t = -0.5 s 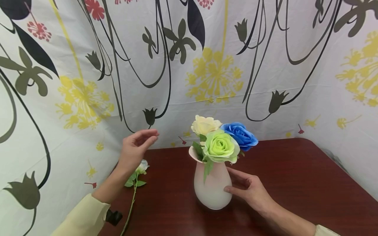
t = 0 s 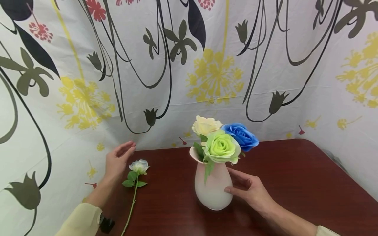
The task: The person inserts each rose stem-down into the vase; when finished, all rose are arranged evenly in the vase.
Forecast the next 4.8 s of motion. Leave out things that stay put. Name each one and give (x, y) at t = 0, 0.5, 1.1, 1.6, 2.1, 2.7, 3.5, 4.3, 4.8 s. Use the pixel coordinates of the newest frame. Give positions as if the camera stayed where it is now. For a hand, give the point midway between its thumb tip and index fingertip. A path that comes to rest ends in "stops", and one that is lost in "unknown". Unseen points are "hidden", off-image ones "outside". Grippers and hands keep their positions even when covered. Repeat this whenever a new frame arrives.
white rose: (139, 168) (139, 168) (140, 168) (140, 168) (140, 169) (141, 165) (146, 158) (135, 124) (113, 102)
left hand: (138, 145) (137, 166) (141, 183) (141, 187) (142, 189) (139, 183) (140, 175) (137, 150) (129, 130)

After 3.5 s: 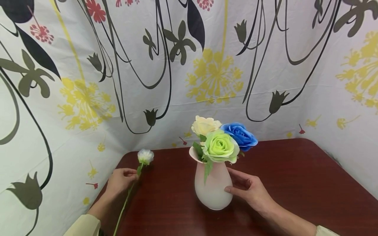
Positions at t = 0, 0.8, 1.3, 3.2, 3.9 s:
white rose: (145, 158) (134, 124) (113, 102) hidden (188, 146)
left hand: (141, 175) (137, 150) (129, 131) unknown

